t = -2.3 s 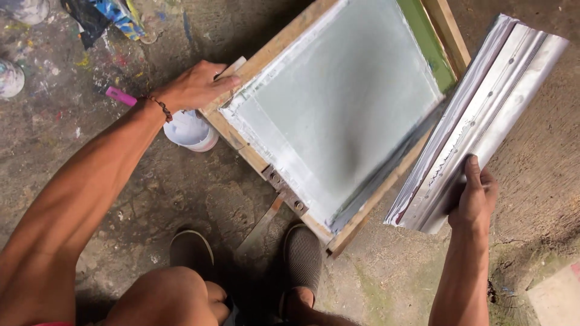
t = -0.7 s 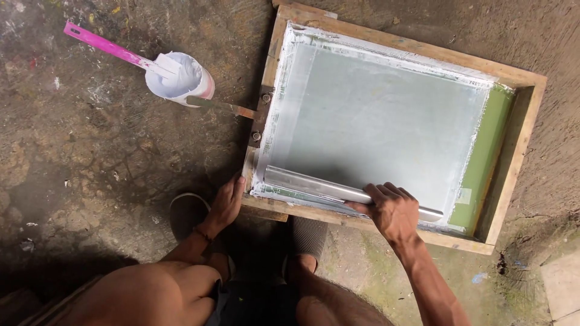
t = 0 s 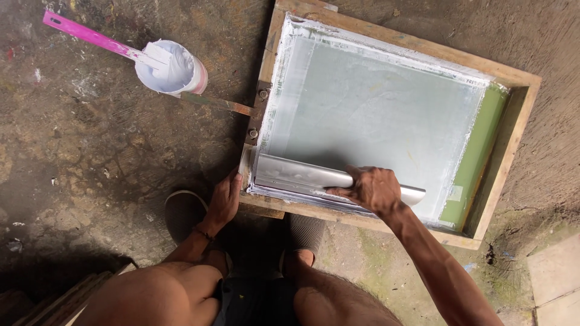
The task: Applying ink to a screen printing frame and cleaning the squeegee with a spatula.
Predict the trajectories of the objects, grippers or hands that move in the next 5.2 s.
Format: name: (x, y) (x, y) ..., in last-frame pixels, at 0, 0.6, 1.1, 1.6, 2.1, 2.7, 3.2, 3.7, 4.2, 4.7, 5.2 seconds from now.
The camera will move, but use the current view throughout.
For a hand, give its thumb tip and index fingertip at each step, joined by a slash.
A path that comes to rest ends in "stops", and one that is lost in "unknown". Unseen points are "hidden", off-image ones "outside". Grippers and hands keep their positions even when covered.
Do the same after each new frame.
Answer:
aluminum squeegee with red blade: (337, 183) (348, 180) (349, 153) (475, 109) (468, 208) (467, 226) (469, 225) (435, 191) (404, 183) (484, 187) (474, 188)
white plastic ink cup with pink label: (170, 70) (170, 70) (162, 85) (123, 125) (194, 221) (214, 211) (211, 225) (150, 308) outside (229, 217) (234, 215)
pink plastic spatula: (104, 43) (104, 43) (114, 53) (47, 60) (143, 157) (170, 142) (152, 147) outside outside (191, 156) (182, 142)
left hand: (238, 175)/(244, 168) (216, 155)/(218, 148) (210, 93)/(173, 67) (198, 122)/(174, 89) (262, 212)/(239, 144) (274, 202)/(247, 137) (279, 213)/(252, 139) (266, 258)/(245, 161) (236, 252)/(211, 152) (276, 214)/(255, 151) (284, 214)/(262, 145)
right hand: (334, 191)/(352, 184) (343, 184)/(362, 178) (363, 175)/(373, 172) (450, 145)/(457, 140) (490, 246)/(538, 217) (456, 249)/(484, 233) (408, 215)/(427, 210) (381, 175)/(409, 170) (398, 185)/(411, 182) (457, 235)/(480, 223) (378, 208)/(377, 218)

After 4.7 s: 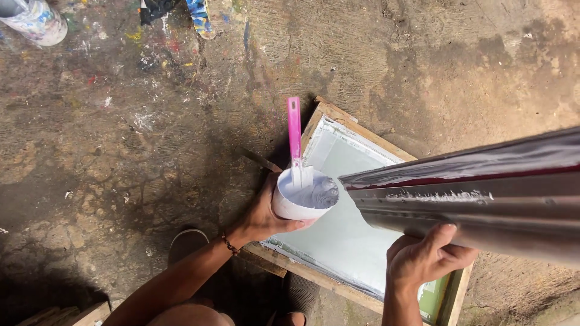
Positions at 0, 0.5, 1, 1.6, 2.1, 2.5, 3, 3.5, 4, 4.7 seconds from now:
aluminum squeegee with red blade: (462, 199) (456, 201) (351, 205) (330, 239) (322, 235) (321, 233) (339, 238) (336, 236) (353, 236) (347, 242)
white plastic ink cup with pink label: (304, 194) (318, 188) (250, 157) (237, 160) (239, 159) (242, 160) (277, 160) (277, 164) (276, 165) (271, 163)
pink plastic spatula: (295, 145) (308, 130) (210, 96) (204, 102) (209, 102) (213, 102) (264, 104) (269, 105) (268, 107) (261, 103)
left hand: (301, 226)/(292, 173) (313, 223)/(303, 167) (270, 195)/(257, 146) (254, 192)/(235, 150) (254, 192)/(235, 149) (255, 190)/(239, 148) (284, 192)/(275, 148) (284, 195)/(277, 155) (282, 196)/(275, 156) (276, 195)/(267, 151)
right hand: (449, 229)/(461, 227) (392, 216)/(389, 227) (369, 235)/(384, 233) (332, 247)/(344, 245) (318, 242)/(332, 239) (324, 238)/(338, 235) (334, 244)/(351, 242) (332, 241)/(348, 239) (352, 241)/(366, 239) (344, 246)/(359, 245)

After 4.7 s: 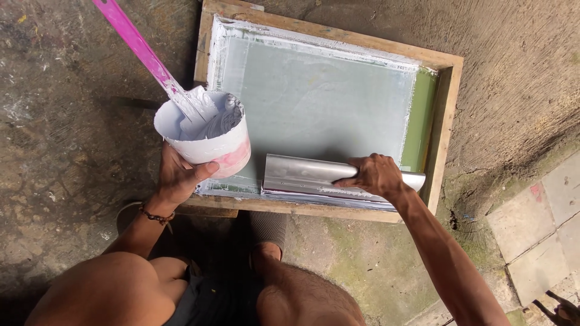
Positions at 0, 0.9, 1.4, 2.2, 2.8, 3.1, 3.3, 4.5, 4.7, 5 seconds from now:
aluminum squeegee with red blade: (341, 179) (310, 183) (336, 116) (472, 165) (472, 151) (429, 139) (418, 140) (524, 27) (416, 74) (382, 102)
white plastic ink cup with pink label: (204, 133) (192, 135) (171, 135) (251, 143) (252, 177) (239, 198) (223, 201) (268, 142) (249, 125) (142, 65)
pink plastic spatula: (150, 60) (124, 71) (74, 68) (198, 66) (191, 68) (153, 67) (106, 56) (252, 89) (184, 24) outside
left hand: (222, 170)/(196, 118) (213, 171)/(184, 120) (202, 172)/(166, 121) (256, 188)/(225, 118) (255, 230)/(222, 142) (237, 260)/(204, 149) (219, 266)/(173, 133) (283, 168)/(221, 118) (273, 167)/(182, 99) (213, 143)/(43, 44)
right hand: (338, 185)/(355, 177) (308, 189)/(324, 180) (353, 145)/(370, 136) (498, 213)/(530, 168) (391, 164)/(434, 139) (384, 151)/(390, 143) (388, 156)/(408, 140) (375, 193)/(405, 172) (359, 180)/(386, 162) (379, 162)/(393, 159)

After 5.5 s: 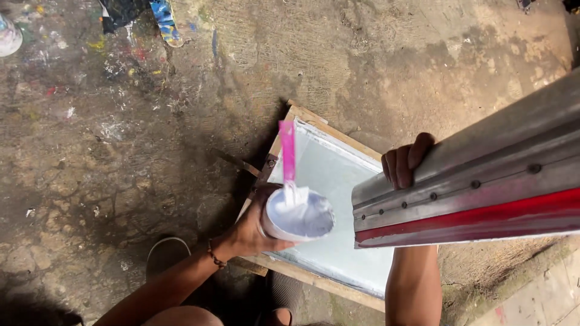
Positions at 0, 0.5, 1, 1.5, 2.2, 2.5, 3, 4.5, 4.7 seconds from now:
aluminum squeegee with red blade: (467, 186) (460, 163) (371, 174) (410, 169) (450, 169) (429, 153) (371, 193) (351, 180) (327, 186)
white plastic ink cup with pink label: (297, 215) (314, 232) (318, 214) (273, 182) (298, 224) (304, 223) (283, 202) (242, 203) (241, 204)
pink plastic spatula: (289, 163) (327, 184) (319, 141) (242, 105) (300, 167) (304, 159) (257, 107) (229, 108) (234, 112)
left hand: (297, 246)/(288, 190) (306, 260)/(307, 207) (309, 256)/(311, 189) (273, 220)/(265, 156) (284, 258)/(297, 198) (294, 261)/(302, 197) (272, 244)/(284, 173) (240, 231)/(256, 169) (240, 225)/(256, 165)
right hand: (444, 161)/(415, 167) (415, 133)/(384, 154) (375, 183)/(362, 177) (421, 186)/(399, 189) (470, 151)/(436, 161) (430, 184)/(393, 179) (390, 204)/(386, 214) (350, 224)/(362, 211) (338, 228)/(352, 218)

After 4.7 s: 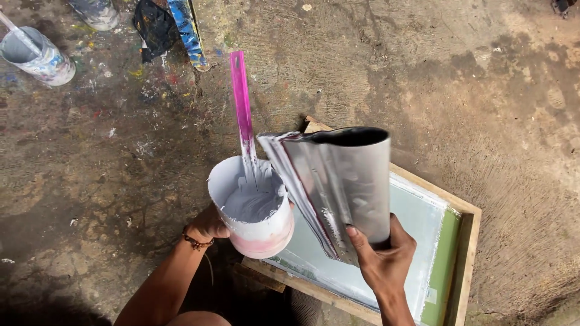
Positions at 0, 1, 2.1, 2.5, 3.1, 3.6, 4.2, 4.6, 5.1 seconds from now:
aluminum squeegee with red blade: (335, 190) (368, 192) (348, 204) (411, 161) (416, 182) (384, 186) (400, 172) (411, 202) (331, 204)
white plastic ink cup with pink label: (251, 207) (294, 200) (256, 178) (289, 217) (308, 212) (310, 203) (267, 198) (264, 218) (219, 208)
pink plastic spatula: (244, 120) (271, 131) (216, 114) (270, 163) (298, 158) (293, 138) (238, 139) (241, 159) (180, 155)
left hand: (250, 228)/(266, 171) (283, 231)/(284, 170) (255, 208)/(249, 160) (283, 244)/(275, 194) (301, 245)/(277, 185) (303, 231)/(290, 179) (269, 220)/(253, 175) (263, 243)/(251, 195) (222, 233)/(206, 199)
right hand: (346, 231)/(361, 222) (362, 222)/(374, 228) (352, 225)/(360, 222) (370, 206)/(386, 192) (357, 222)/(369, 215) (349, 226)/(364, 217) (391, 203)/(391, 192) (395, 194)/(374, 181) (340, 201)/(346, 197)

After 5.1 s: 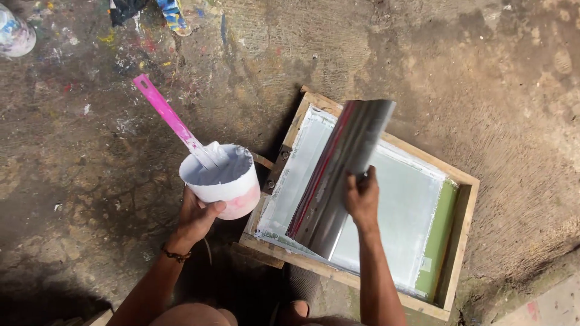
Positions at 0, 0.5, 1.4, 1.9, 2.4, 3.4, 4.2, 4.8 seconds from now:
aluminum squeegee with red blade: (340, 177) (296, 159) (310, 174) (311, 172) (298, 155) (263, 155) stops
white plastic ink cup with pink label: (221, 181) (204, 179) (203, 189) (207, 186) (233, 194) (261, 194) (265, 190) (244, 184)
pink plastic spatula: (175, 122) (160, 118) (188, 122) (182, 120) (207, 151) (273, 186) (275, 169) (281, 180)
left hand: (225, 208)/(206, 170) (191, 202)/(197, 168) (171, 197)/(197, 165) (189, 176)/(220, 155) (223, 173)/(250, 162) (225, 177)/(249, 168) (232, 177)/(252, 168) (212, 174)/(222, 162)
right hand: (350, 174)/(356, 170) (290, 162)/(311, 143) (318, 171)/(333, 154) (308, 172)/(327, 150) (291, 164)/(313, 139) (322, 195)/(314, 197) (322, 169)/(289, 159) (305, 181)/(301, 168)

